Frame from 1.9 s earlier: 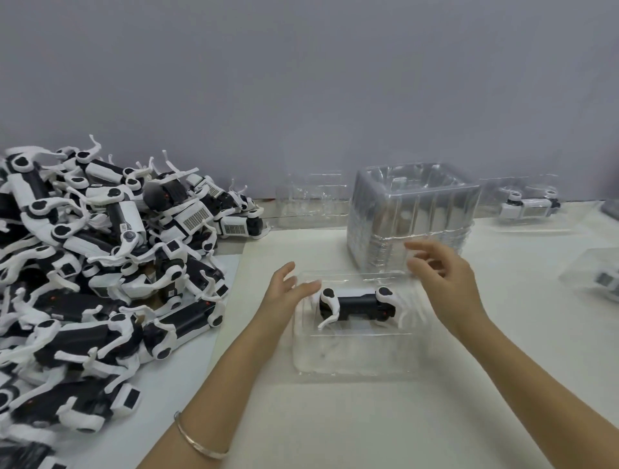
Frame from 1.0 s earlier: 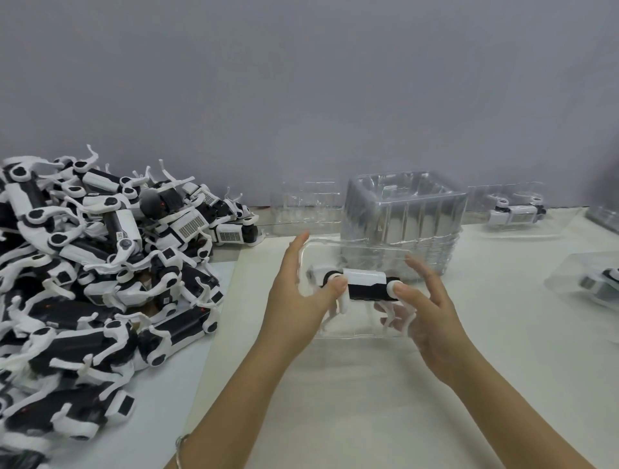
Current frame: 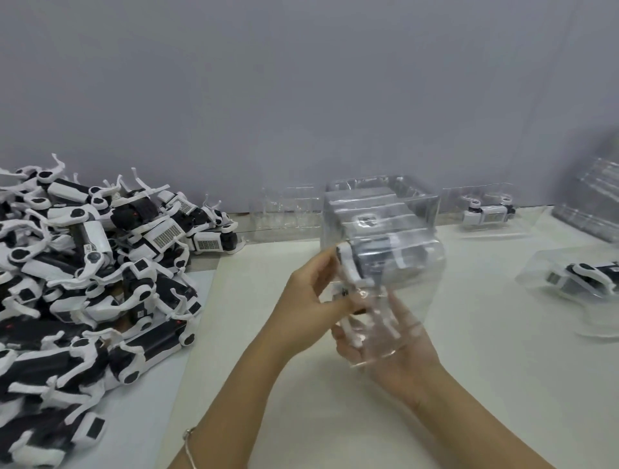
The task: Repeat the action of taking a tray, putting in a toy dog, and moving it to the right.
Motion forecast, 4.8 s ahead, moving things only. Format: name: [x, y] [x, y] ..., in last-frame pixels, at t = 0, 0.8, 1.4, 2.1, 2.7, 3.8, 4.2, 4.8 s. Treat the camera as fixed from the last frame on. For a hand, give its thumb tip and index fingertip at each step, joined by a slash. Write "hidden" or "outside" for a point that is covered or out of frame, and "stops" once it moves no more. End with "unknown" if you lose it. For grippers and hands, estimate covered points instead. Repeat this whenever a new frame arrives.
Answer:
black and white toy dog: [372, 266] [383, 275] [505, 298] [608, 278] [582, 278] stops
clear plastic tray: [385, 280] [386, 279] [511, 314] [612, 299] [574, 279] stops
stack of clear plastic trays: [379, 208] [379, 208] [379, 208] [379, 208] [379, 208] [382, 227] [386, 229] [388, 227]
clear tray holding a toy dog: [583, 283] [583, 283] [583, 283] outside outside hidden hidden hidden
left hand: [371, 300]/[361, 247] [356, 265]/[329, 226] [480, 283]/[449, 268] [572, 264]/[509, 256] [380, 260]/[315, 224] [368, 236]/[327, 219] [366, 237]/[332, 221] [389, 236]/[337, 205]
right hand: [377, 286]/[344, 299] [413, 268]/[430, 230] outside outside [407, 231]/[410, 198] [364, 205]/[377, 197] [367, 203]/[379, 198] [346, 211]/[370, 200]

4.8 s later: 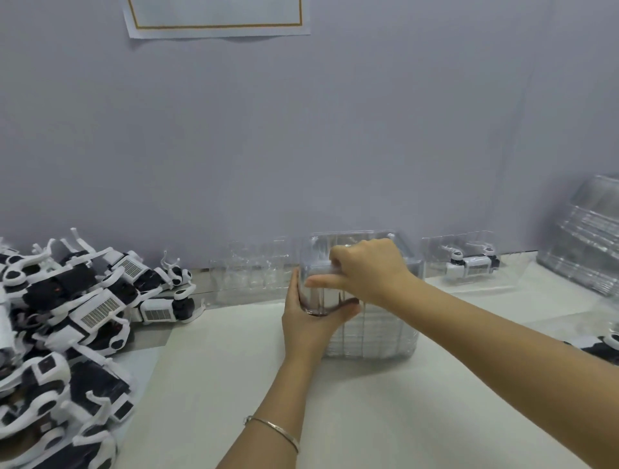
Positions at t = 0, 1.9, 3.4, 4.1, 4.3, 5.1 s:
black and white toy dog: [164, 309] [178, 277] [328, 377] [322, 322] [321, 319] [278, 349]
clear plastic tray: hidden [233, 401] [251, 449] [269, 441] [282, 440] [199, 468]
left hand: [362, 309]/[305, 266] [196, 286]/[169, 277] outside/[222, 430] [207, 373]/[224, 339] [232, 412]/[229, 377] [238, 401]/[226, 295]
right hand: [308, 285]/[339, 263] [238, 407]/[243, 378] [307, 365]/[302, 337] [325, 333]/[332, 288] [327, 332]/[331, 290] [265, 383]/[270, 326]

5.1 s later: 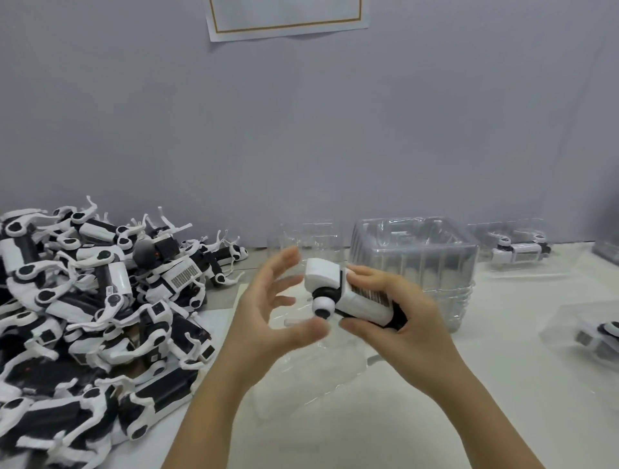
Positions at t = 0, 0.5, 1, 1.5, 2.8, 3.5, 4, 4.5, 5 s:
black and white toy dog: [354, 295] [340, 275] [338, 279] [336, 284] [314, 347] [324, 356] [324, 316] [351, 300] [347, 310]
clear plastic tray: [309, 367] [309, 367] [309, 367] [309, 367] [320, 378] [320, 378] [321, 322] [351, 305] [371, 330]
left hand: [332, 322]/[307, 255] [311, 275]/[302, 257] [317, 274]/[319, 228] [317, 293]/[313, 249] [295, 412]/[285, 333] [291, 368]/[256, 304] [303, 327]/[259, 276] [271, 273]/[259, 216] [357, 340]/[354, 300]
right hand: [340, 324]/[346, 277] [359, 313]/[373, 248] [347, 284]/[305, 315] [331, 314]/[355, 253] [319, 351]/[305, 324] [350, 329]/[353, 297] [356, 323]/[381, 269] [373, 321]/[332, 310] unknown

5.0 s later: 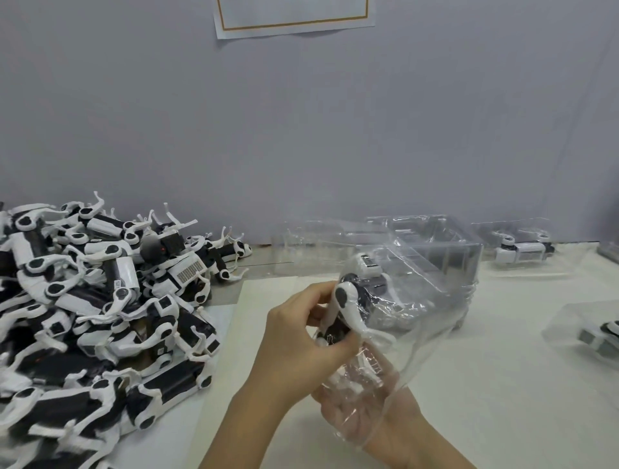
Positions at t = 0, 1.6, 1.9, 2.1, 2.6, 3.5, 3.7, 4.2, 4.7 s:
stack of clear plastic trays: [426, 266] [426, 266] [426, 266] [426, 266] [426, 266] [426, 266] [414, 273] [372, 276] [371, 274]
black and white toy dog: [353, 305] hidden [535, 352] [555, 337] [588, 314] [569, 328] stops
clear plastic tray: [377, 324] hidden [539, 370] [556, 359] [585, 336] [567, 346] stops

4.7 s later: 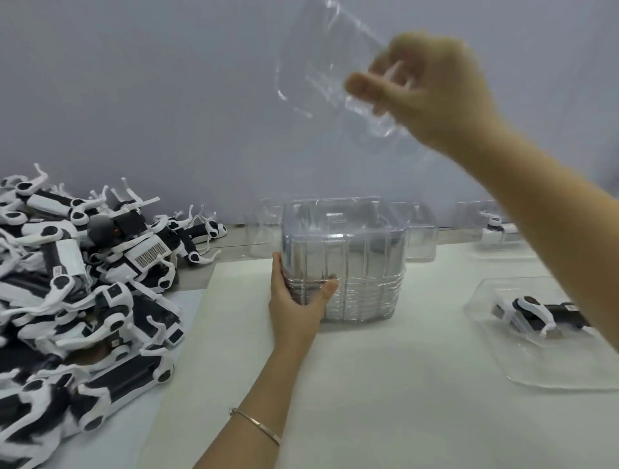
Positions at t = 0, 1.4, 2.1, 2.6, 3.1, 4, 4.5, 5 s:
black and white toy dog: hidden [126, 306] [263, 282] [421, 295] [410, 305] [365, 323] [328, 337] [322, 349]
clear plastic tray: [348, 82] [304, 413] [304, 413] [296, 434] outside [331, 421] [323, 367] [325, 381]
left hand: [340, 280]/[283, 249] [168, 325]/[147, 287] [299, 282]/[280, 257] outside/[249, 388] outside/[277, 385] outside/[262, 331] [293, 421]/[265, 300] [290, 418]/[272, 314]
right hand: [342, 70]/[365, 78] [277, 397]/[278, 360] [291, 310]/[273, 241] [405, 279]/[405, 275] [403, 300]/[396, 289] [365, 340]/[360, 299] [330, 349]/[308, 318] [323, 358]/[305, 331]

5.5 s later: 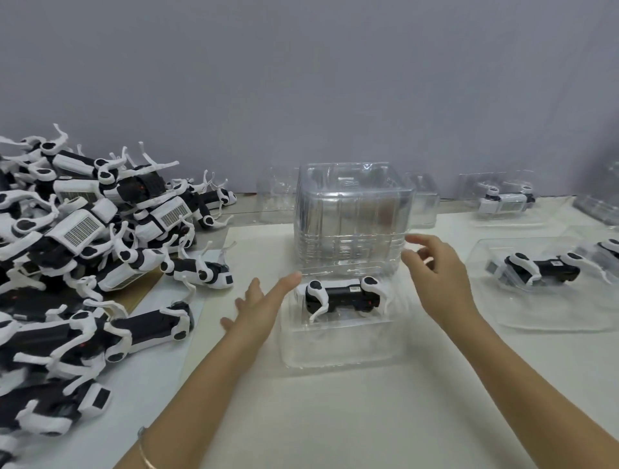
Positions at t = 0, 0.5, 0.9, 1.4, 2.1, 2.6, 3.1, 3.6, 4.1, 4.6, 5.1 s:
black and white toy dog: [342, 297] [350, 284] [356, 286] [393, 259] [396, 256] [380, 269] [435, 246] [555, 230] [576, 222] [611, 206] [610, 199]
clear plastic tray: [343, 322] [352, 288] [356, 295] [413, 270] [381, 265] [378, 274] [433, 265] [552, 251] [576, 248] [610, 227] [609, 216]
left hand: [294, 292]/[276, 268] [336, 298]/[281, 240] [339, 297]/[299, 248] [341, 273]/[333, 234] [323, 259]/[338, 239] [367, 271]/[323, 223] [444, 347]/[367, 198] [581, 260]/[481, 193] [537, 212]/[483, 215] [579, 194]/[515, 203] [496, 214]/[495, 205]
right hand: [398, 248]/[397, 231] [391, 294]/[406, 248] [384, 291]/[413, 244] [399, 282]/[360, 286] [428, 264]/[407, 251] [406, 282]/[437, 237] [488, 248]/[510, 220] [610, 199]/[608, 199] outside outside outside

